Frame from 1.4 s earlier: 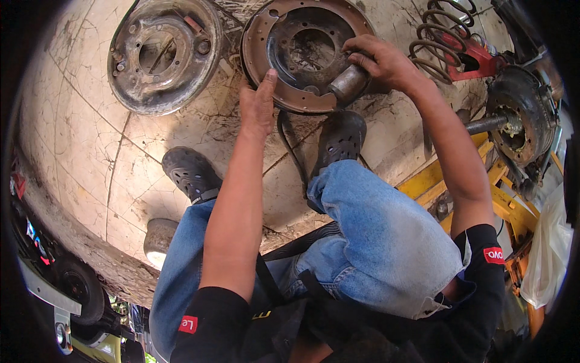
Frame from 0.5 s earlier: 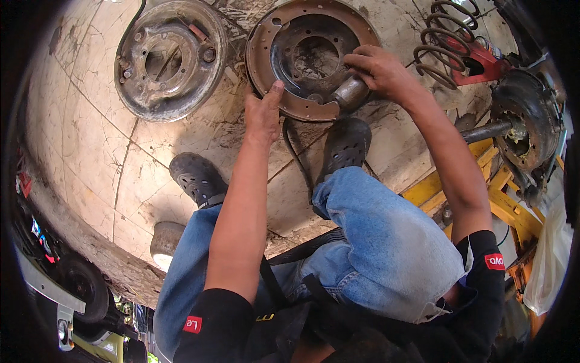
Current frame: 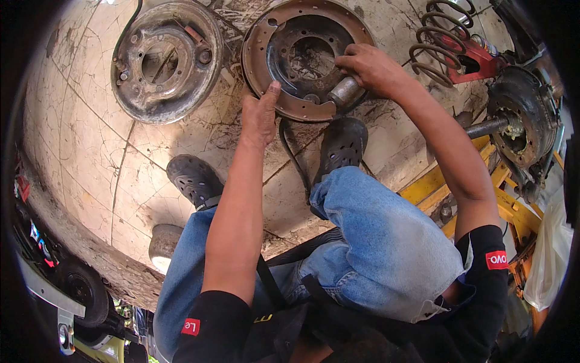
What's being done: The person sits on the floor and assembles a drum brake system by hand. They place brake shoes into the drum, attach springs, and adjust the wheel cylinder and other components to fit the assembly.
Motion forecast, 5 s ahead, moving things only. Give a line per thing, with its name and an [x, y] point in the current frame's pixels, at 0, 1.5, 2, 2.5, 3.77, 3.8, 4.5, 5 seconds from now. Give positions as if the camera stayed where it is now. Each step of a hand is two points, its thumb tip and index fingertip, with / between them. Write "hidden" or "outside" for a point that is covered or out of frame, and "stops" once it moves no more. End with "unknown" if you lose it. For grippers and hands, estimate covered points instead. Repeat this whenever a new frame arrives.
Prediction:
drum brake backing plate with rusty shoes and wheel cylinder: [310, 58] [309, 57] [310, 58] [309, 58] [301, 42] stops
small dark brake spring: hidden hidden hidden [363, 55] [384, 38] [386, 43] [364, 43] [314, 40]
left hand: [277, 84]/[263, 80] [277, 79]/[274, 80] [274, 78]/[269, 79] [276, 83]/[268, 83] [284, 89]/[269, 106] [269, 83]/[255, 98] [258, 56]/[233, 38] [315, 51]/[306, 44]
right hand: [351, 74]/[338, 62] [349, 51]/[345, 42] [356, 28]/[357, 22] [367, 43]/[368, 40] [401, 33]/[393, 29] [402, 39]/[393, 36] [361, 30]/[367, 32] [345, 39]/[353, 36]

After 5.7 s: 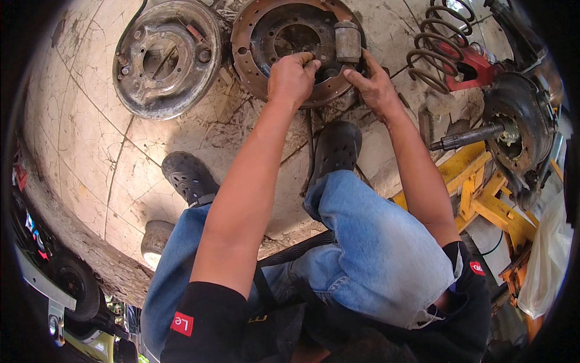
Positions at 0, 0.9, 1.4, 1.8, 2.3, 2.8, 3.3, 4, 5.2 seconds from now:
small dark brake spring: [314, 55] [317, 66] [311, 70] [309, 80] [305, 81] [308, 52] [322, 37] [310, 47] [294, 74]
left hand: [319, 62]/[307, 57] [318, 73]/[318, 63] [296, 87]/[308, 73] [268, 83]/[259, 64] [243, 61]/[227, 70] [249, 63]/[228, 68] stops
right hand: [346, 71]/[360, 52] [345, 71]/[359, 53] [334, 73]/[321, 57] [328, 82]/[312, 73] [313, 84]/[306, 74] [312, 57]/[311, 46] [323, 45]/[322, 35] [316, 48]/[309, 38] [297, 80]/[290, 68]

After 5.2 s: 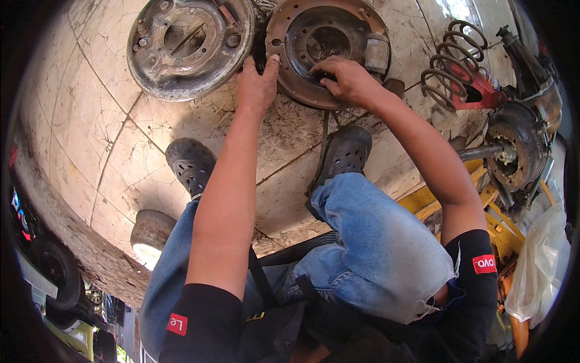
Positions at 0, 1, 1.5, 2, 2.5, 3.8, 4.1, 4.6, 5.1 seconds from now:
small dark brake spring: [318, 74] [324, 72] [324, 68] [332, 58] hidden hidden hidden [304, 67] [329, 56]
left hand: [276, 56]/[250, 56] [271, 61]/[267, 72] [271, 60]/[263, 71] [278, 61]/[266, 70] [278, 63]/[267, 64] stops
right hand: [321, 81]/[315, 68] [332, 78]/[325, 68] [327, 74]/[321, 62] [336, 65]/[333, 51] [334, 69]/[321, 58] [299, 66]/[307, 68] [315, 73]/[313, 64] [320, 73]/[317, 65] [306, 76]/[312, 69]

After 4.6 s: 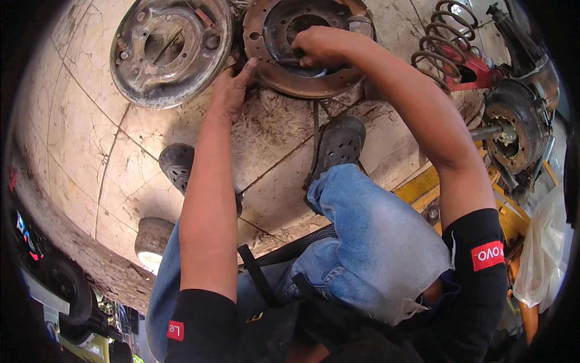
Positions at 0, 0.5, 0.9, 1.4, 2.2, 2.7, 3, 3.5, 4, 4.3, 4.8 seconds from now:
small dark brake spring: [288, 61] [312, 47] [334, 36] [365, 22] [381, 38] [378, 41] [377, 41] [375, 42] hidden hidden hidden
small reddish brake return spring: [204, 18] [204, 18] [204, 18] [200, 18] [299, 30] [307, 54] [303, 55] [301, 42] [330, 27] [354, 24] [340, 16]
left hand: [255, 58]/[253, 60] [254, 59]/[253, 63] [256, 59]/[245, 68] [211, 22]/[201, 32] [289, 42]/[286, 29] [291, 53]/[298, 51] [289, 52]/[293, 49] [288, 38]/[295, 34] [305, 20]/[328, 19] [324, 12]/[341, 1] [320, 28]/[316, 27]
right hand: [305, 65]/[302, 57] [290, 69]/[297, 62] [309, 49]/[308, 31] [363, 34]/[368, 17] [383, 45]/[391, 35] [380, 48]/[388, 36] [378, 48]/[386, 35] [377, 48]/[386, 36] [356, 46]/[354, 43] [356, 46]/[354, 47] [347, 36]/[350, 42]

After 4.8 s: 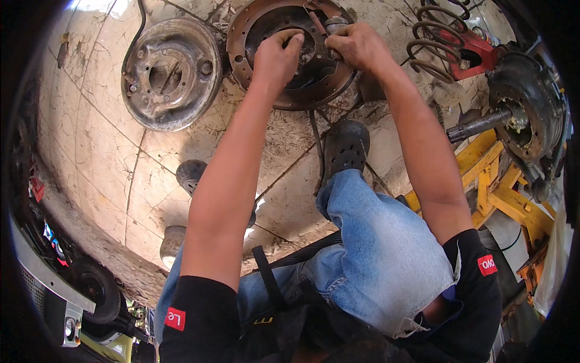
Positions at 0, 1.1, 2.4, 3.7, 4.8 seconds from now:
small reddish brake return spring: [317, 22] [310, 21] [303, 41] [303, 54] [297, 44]
left hand: [300, 38]/[299, 37] [316, 33]/[309, 32] [309, 48]/[311, 50] [302, 48]/[303, 57] [308, 52]/[293, 49]
right hand: [328, 40]/[336, 45] [338, 37]/[349, 17] stops

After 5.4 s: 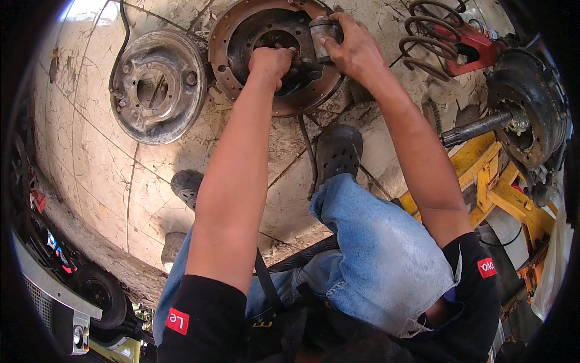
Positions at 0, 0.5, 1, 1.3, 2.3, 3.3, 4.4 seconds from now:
drum brake backing plate with rusty shoes and wheel cylinder: [276, 53] [279, 53] [281, 49] [280, 50] [269, 63] [270, 68] [272, 67]
small reddish brake return spring: [280, 48] [281, 41] [288, 36] [289, 37] [291, 46] [292, 53] [300, 53]
left hand: [290, 51]/[287, 59] [294, 41]/[286, 42] [297, 40]/[291, 42] [297, 39]/[290, 39] [290, 57]/[287, 51] [292, 57]/[287, 55] [297, 57]/[295, 56]
right hand: [324, 38]/[333, 16] [325, 36]/[335, 16] outside outside [291, 20]/[271, 3] [296, 24]/[277, 9] [290, 19]/[279, 4]

